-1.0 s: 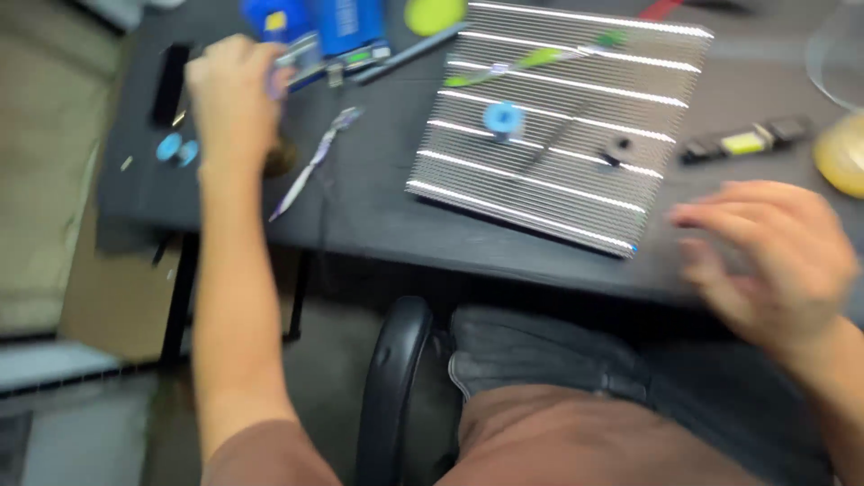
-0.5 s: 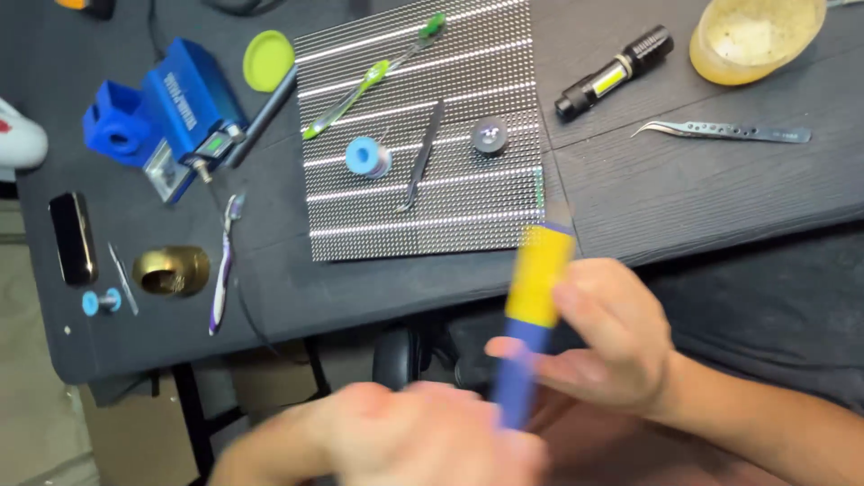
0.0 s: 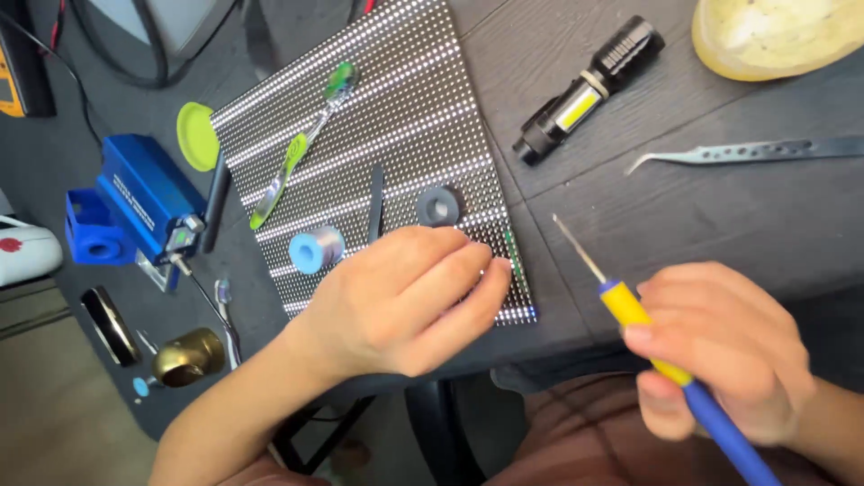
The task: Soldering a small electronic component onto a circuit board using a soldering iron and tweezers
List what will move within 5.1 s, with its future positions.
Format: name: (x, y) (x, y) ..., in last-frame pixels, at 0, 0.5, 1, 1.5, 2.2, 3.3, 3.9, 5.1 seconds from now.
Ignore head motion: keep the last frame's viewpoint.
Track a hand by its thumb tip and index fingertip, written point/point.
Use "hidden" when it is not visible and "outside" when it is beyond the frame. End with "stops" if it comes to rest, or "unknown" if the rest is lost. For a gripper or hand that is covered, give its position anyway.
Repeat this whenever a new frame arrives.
soldering iron with yellow and blue handle: (640, 328) (601, 320) (581, 320) (574, 317) stops
left hand: (496, 266)/(493, 269) (509, 234)/(503, 236) (499, 237)/(499, 242) (493, 237)/(494, 241) stops
right hand: (656, 380)/(651, 332) (630, 386)/(609, 335) (605, 397)/(586, 335) (601, 403)/(570, 329) (597, 402)/(566, 328) stops

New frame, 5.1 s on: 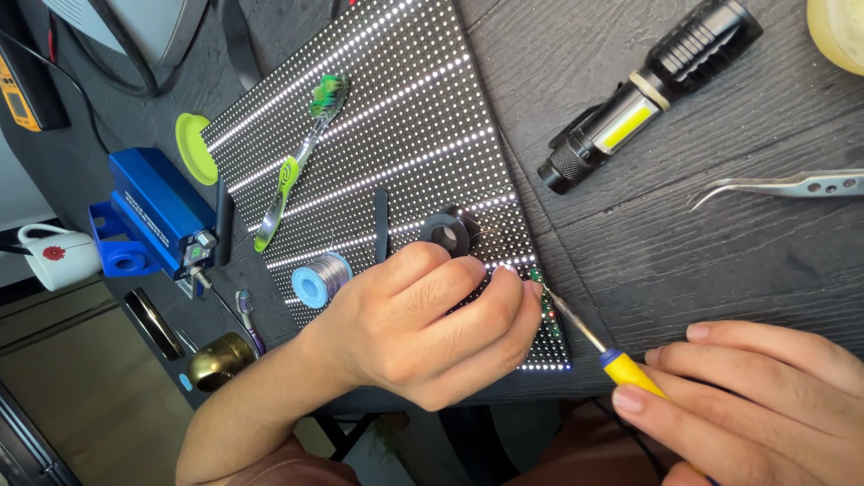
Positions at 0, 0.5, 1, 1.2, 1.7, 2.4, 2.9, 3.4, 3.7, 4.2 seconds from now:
soldering iron with yellow and blue handle: (633, 377) (644, 382) (643, 383) (645, 384) (695, 413) outside outside outside outside (23, 406)
left hand: (526, 292)/(529, 295) (527, 290)/(528, 296) (530, 290)/(531, 296) (526, 295)/(528, 298) outside/(504, 468) outside outside outside outside (30, 407)/(16, 411)
right hand: outside/(629, 395) outside/(635, 405) outside/(638, 404) outside/(640, 400) outside/(689, 431) outside outside outside outside outside

